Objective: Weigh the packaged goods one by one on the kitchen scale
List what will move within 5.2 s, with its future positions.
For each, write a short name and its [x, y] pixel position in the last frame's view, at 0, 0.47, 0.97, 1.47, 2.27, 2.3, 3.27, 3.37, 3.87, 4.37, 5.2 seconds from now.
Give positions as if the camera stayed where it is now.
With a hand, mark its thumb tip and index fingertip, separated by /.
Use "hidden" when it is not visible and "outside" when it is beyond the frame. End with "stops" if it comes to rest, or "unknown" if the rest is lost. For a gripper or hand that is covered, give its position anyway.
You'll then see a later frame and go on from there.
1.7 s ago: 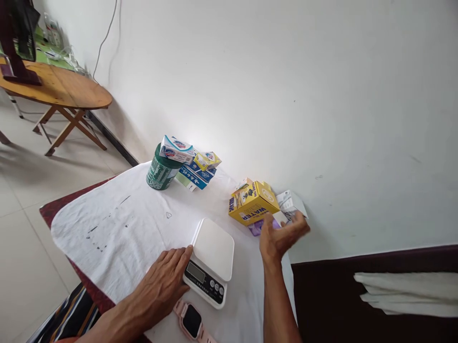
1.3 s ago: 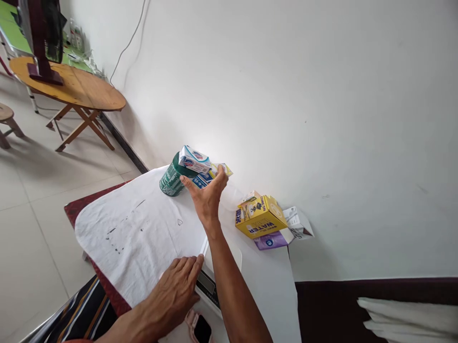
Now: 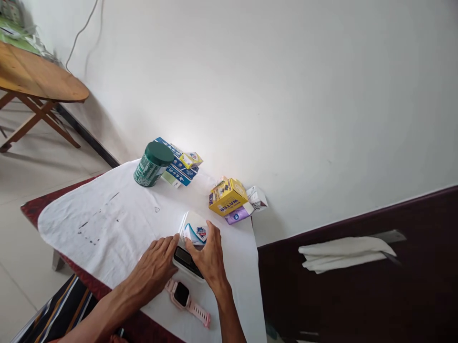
white and blue soap box: [195, 233] [199, 233] [217, 227] [245, 184] [241, 188] stops
yellow soap box: [190, 159] [190, 159] [190, 159] [190, 159] [190, 159] [190, 160] [199, 234] [199, 234] [199, 236] [259, 183] [246, 181]
right hand: [189, 238]/[205, 219] [191, 238]/[215, 222] [211, 225]/[231, 217] [239, 182]/[256, 183] [187, 162]/[203, 155] [185, 161]/[201, 155] [192, 240]/[209, 221] [192, 244]/[210, 222] [194, 247]/[211, 224] [250, 184]/[268, 184] [229, 175]/[250, 171]

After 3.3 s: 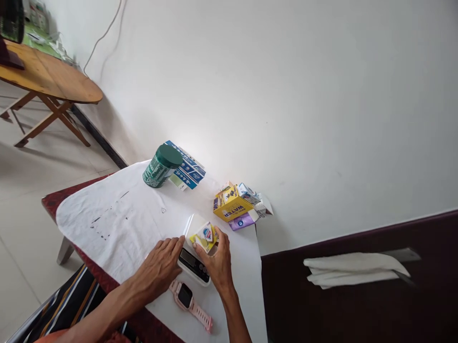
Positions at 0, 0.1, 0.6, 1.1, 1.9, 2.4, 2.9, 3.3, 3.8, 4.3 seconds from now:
yellow soap box: [205, 236] [205, 236] [205, 238] [266, 190] [253, 186] stops
green canister: [162, 165] [162, 165] [162, 165] [162, 165] [162, 165] [162, 167] [175, 174] [214, 215] [219, 227] [218, 227]
left hand: [175, 265]/[187, 239] [175, 264]/[187, 240] [177, 262]/[187, 240] [176, 263]/[187, 239] [175, 265]/[187, 239] [176, 265]/[182, 256] [178, 268]/[186, 243] [176, 267]/[187, 240] stops
right hand: [197, 242]/[215, 224] [197, 245]/[216, 225] [199, 249]/[216, 227] [258, 191]/[275, 192] [237, 180]/[258, 178] [150, 162]/[182, 158] [168, 166]/[192, 165] [209, 212]/[234, 203] [217, 228]/[243, 220] [207, 231]/[228, 220]

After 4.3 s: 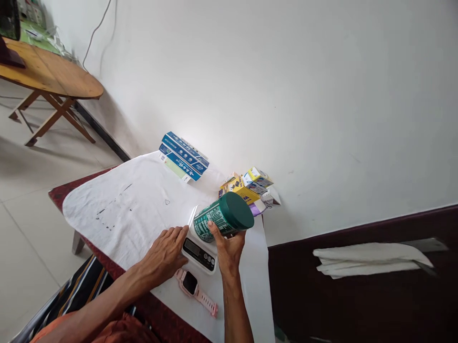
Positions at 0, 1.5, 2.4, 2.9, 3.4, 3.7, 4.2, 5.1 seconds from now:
green canister: [223, 217] [238, 203] [233, 202] stops
blue toothpaste box: [185, 153] [185, 153] [182, 147] [192, 155] [207, 222] [209, 228] [210, 224] [254, 265]
left hand: [182, 258]/[192, 230] [186, 254]/[200, 208] [183, 255]/[196, 206] [182, 257]/[194, 207] [180, 256]/[186, 206] stops
right hand: [210, 221]/[232, 210] [228, 201]/[246, 207] [187, 152]/[196, 144] [190, 161]/[198, 154] [206, 226]/[216, 219] [210, 225]/[225, 211] [209, 236]/[217, 222] [243, 254]/[256, 250]

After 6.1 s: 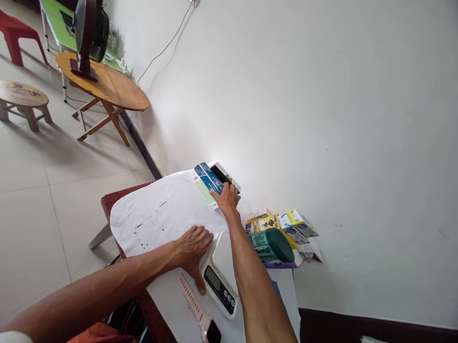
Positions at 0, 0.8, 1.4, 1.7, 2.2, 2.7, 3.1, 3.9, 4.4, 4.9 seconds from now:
blue toothpaste box: [211, 182] [239, 273] [237, 271] [246, 300] outside [303, 340] outside stops
light green toothpaste box: [205, 191] [205, 191] [205, 191] [205, 191] [205, 191] [205, 191] [205, 191] [218, 200] [234, 264] [232, 263]
left hand: [210, 298]/[216, 238] [205, 297]/[216, 240] [206, 292]/[216, 239] [207, 291]/[215, 239] [207, 294]/[215, 239] [206, 291]/[216, 240] [205, 294]/[216, 241] [205, 295]/[215, 240] [204, 292]/[215, 241] [206, 289]/[216, 240]
right hand: [212, 191]/[220, 186] [240, 281]/[254, 280] [234, 278]/[248, 265] [250, 320]/[265, 304] [299, 341]/[313, 341] [301, 325]/[320, 321] [222, 213]/[229, 205] [218, 213]/[226, 214] [236, 280]/[245, 279] [231, 278]/[247, 267]

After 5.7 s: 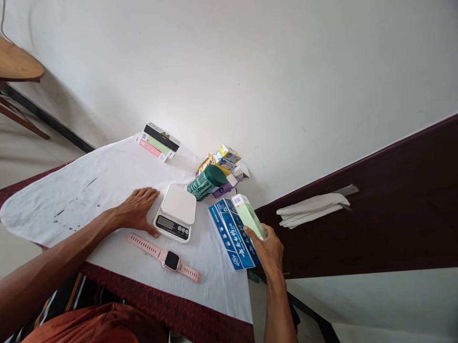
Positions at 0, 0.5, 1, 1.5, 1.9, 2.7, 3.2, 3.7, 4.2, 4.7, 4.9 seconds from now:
black and white R&O box: [162, 136] [162, 136] [162, 136] [162, 136] [159, 134] [162, 197] [167, 204] [187, 208] [197, 222] [196, 228] [196, 228]
white kitchen scale: [175, 212] [175, 212] [170, 213] [157, 213] stops
left hand: [157, 238]/[162, 196] [159, 237]/[162, 196] [153, 237]/[159, 204] [164, 178]/[162, 176] [166, 180]/[169, 183] [160, 177]/[165, 181] [162, 177]/[164, 181] [161, 179]/[163, 182] [161, 180]/[162, 185] stops
right hand: [246, 225]/[256, 223] [245, 227]/[256, 223] [189, 212]/[187, 210] [166, 147]/[172, 140] [161, 141]/[165, 136] [166, 211]/[172, 202] [179, 214]/[191, 200] [189, 222]/[197, 216] [193, 227]/[206, 222] [162, 155]/[169, 149] [156, 145]/[165, 139]

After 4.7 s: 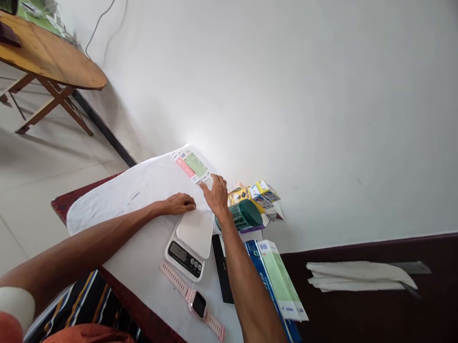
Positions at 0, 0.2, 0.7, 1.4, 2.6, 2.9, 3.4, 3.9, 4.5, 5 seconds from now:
light green toothpaste box: [195, 164] [194, 163] [196, 163] [200, 233] [242, 264] [236, 263] [241, 271] [240, 275] stops
pink toothpaste box: [186, 168] [186, 168] [186, 168] [186, 168] [186, 168] [186, 168] [186, 168] [186, 168] [183, 163] [211, 189]
left hand: [197, 207]/[195, 208] [194, 207]/[196, 210] [194, 205]/[195, 211] [193, 199]/[194, 202] [198, 202]/[195, 204] [198, 203]/[195, 206] [197, 204]/[194, 206] [194, 203]/[193, 206] [192, 204]/[193, 207] [190, 200]/[194, 203]
right hand: [203, 180]/[210, 175] [196, 167]/[204, 162] [196, 166]/[202, 163] [197, 238]/[207, 228] [238, 270]/[251, 261] [228, 270]/[248, 260] [233, 279]/[247, 269] [201, 205]/[207, 198] [187, 167]/[191, 166] [209, 197]/[216, 192]

